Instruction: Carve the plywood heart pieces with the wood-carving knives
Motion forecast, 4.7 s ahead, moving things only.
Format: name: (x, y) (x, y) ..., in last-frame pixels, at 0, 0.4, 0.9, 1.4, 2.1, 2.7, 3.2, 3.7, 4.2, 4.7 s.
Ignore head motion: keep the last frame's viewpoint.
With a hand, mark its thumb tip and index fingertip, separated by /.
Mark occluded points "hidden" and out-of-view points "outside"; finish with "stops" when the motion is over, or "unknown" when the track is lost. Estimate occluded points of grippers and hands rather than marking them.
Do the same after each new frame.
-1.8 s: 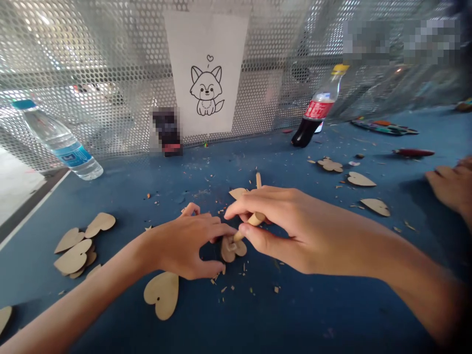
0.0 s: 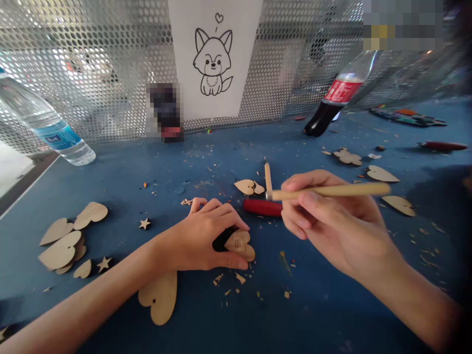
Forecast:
red-handled carving knife: (267, 207) (267, 207) (267, 207) (286, 199) (325, 181) (303, 201) (293, 209) (287, 216) stops
wooden-handled carving knife: (324, 192) (284, 223) (268, 227) (266, 216) (263, 216) (268, 218) (268, 216) (260, 230) (289, 237) (331, 186)
small carved plywood heart: (240, 246) (240, 247) (237, 245) (242, 249) (250, 258) (250, 258) (250, 258) (243, 249) (242, 244) (240, 245)
left hand: (249, 271)/(246, 235) (251, 271)/(243, 237) (247, 267)/(238, 239) (285, 234)/(283, 241) (273, 232)/(277, 244) (277, 232)/(276, 247) (282, 232)/(273, 242) (234, 253)/(241, 239) (229, 251)/(242, 236) (231, 261)/(244, 229)
right hand: (298, 198)/(292, 199) (257, 229)/(262, 242) (245, 234)/(258, 248) (244, 238)/(246, 247) (349, 197)/(319, 175) unknown

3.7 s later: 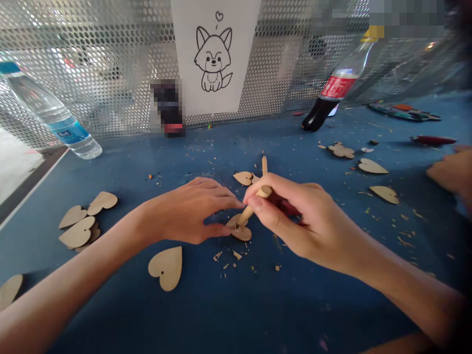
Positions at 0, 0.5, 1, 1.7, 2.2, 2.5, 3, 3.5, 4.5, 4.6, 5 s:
wooden-handled carving knife: (252, 206) (278, 214) (313, 170) (268, 183) (286, 180) (285, 188) (291, 226) (287, 231) (281, 231) (280, 239) (288, 223)
small carved plywood heart: (239, 228) (239, 226) (237, 227) (236, 206) (236, 206) (237, 209) (234, 221) (233, 219) stops
left hand: (231, 232)/(238, 220) (227, 232)/(239, 220) (229, 239)/(241, 214) (230, 210)/(233, 206) (229, 210)/(228, 210) (234, 223)/(235, 199) (230, 227)/(228, 215) (237, 238)/(231, 215) (235, 235)/(230, 215) stops
right hand: (249, 205)/(248, 211) (281, 219)/(279, 218) (299, 176)/(299, 178) (256, 185)/(259, 190) (271, 182)/(273, 187) (273, 187)/(268, 194) (259, 221)/(267, 222) (258, 227)/(273, 226) (252, 224)/(268, 228) (251, 228)/(269, 231) (256, 210)/(271, 223)

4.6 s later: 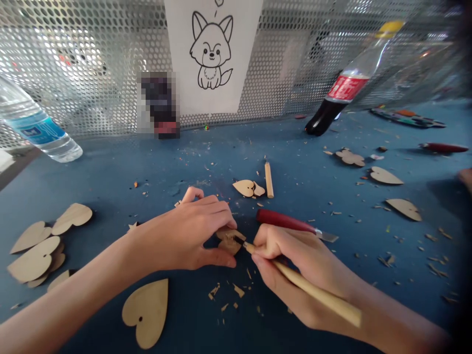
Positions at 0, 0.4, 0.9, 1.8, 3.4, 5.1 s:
wooden-handled carving knife: (299, 280) (310, 261) (295, 253) (300, 220) hidden hidden
small carved plywood heart: (230, 241) (229, 241) (229, 240) (241, 252) hidden (257, 274)
left hand: (237, 265)/(229, 238) (235, 264)/(229, 237) (237, 265)/(228, 238) (250, 285)/(241, 244) (315, 235)/(323, 211) unknown
right hand: (257, 258)/(283, 267) (265, 238)/(285, 256) (259, 240)/(277, 256) (271, 235)/(264, 237) (261, 257)/(256, 262) (143, 268)/(200, 245)

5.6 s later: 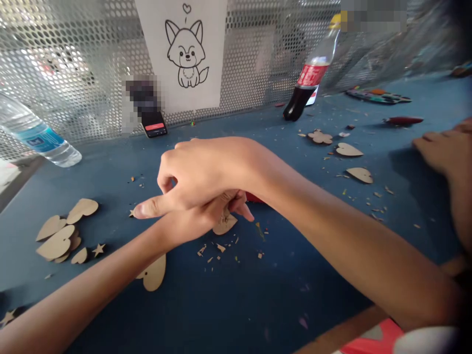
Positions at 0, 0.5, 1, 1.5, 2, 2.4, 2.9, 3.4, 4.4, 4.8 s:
wooden-handled carving knife: hidden hidden (260, 197) (254, 198) (256, 197) (256, 200) (256, 200) (256, 203) (271, 178) (272, 187)
small carved plywood heart: (224, 224) (223, 224) (222, 223) (221, 222) (222, 222) (221, 221) (221, 222) (221, 223) (212, 192) (224, 215)

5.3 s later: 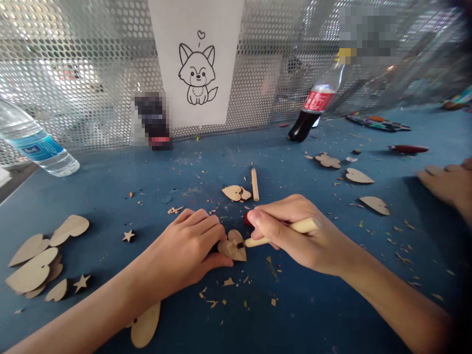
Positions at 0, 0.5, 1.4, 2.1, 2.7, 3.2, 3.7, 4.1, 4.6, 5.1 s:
wooden-handled carving knife: (280, 233) (275, 232) (276, 225) (284, 221) (288, 234) (278, 239) (286, 228) (274, 240) (271, 241) (277, 236)
small carved plywood heart: (233, 247) (232, 248) (179, 214) (187, 213) (225, 258) (226, 258) (226, 257) (226, 258) (229, 258) (240, 259)
left hand: (236, 260)/(219, 248) (236, 266)/(220, 250) (169, 206)/(177, 207) (181, 224)/(184, 216) (210, 268)/(225, 246) (214, 250)/(229, 242) (212, 226)/(209, 241) (213, 246)/(212, 246) (219, 247)/(225, 247) (233, 269)/(243, 249)
right hand: (251, 217)/(283, 249) (252, 208)/(264, 248) (254, 200)/(258, 235) (261, 193)/(261, 230) (265, 204)/(268, 244) (253, 217)/(260, 254) (271, 200)/(261, 236) (250, 219)/(255, 253) (245, 223)/(255, 256) (250, 218)/(265, 253)

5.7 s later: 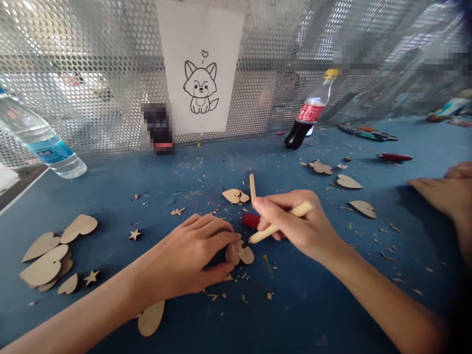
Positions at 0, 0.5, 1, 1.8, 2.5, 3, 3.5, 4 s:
wooden-handled carving knife: (279, 223) (288, 210) (275, 228) (271, 226) (266, 222) (268, 223) (269, 223) (260, 215)
small carved plywood heart: (240, 254) (236, 247) (233, 245) stops
left hand: (229, 264)/(241, 243) (219, 247)/(237, 247) (226, 253)/(239, 238) (228, 251)/(236, 237) (221, 254)/(236, 237) (221, 253)/(232, 242) (224, 253)/(232, 239) (224, 257)/(231, 239)
right hand: (255, 201)/(265, 237) (268, 183)/(272, 219) (253, 208)/(264, 240) (248, 210)/(263, 240) (245, 206)/(253, 232) (246, 206)/(256, 235) (245, 208)/(257, 234) (242, 193)/(250, 222)

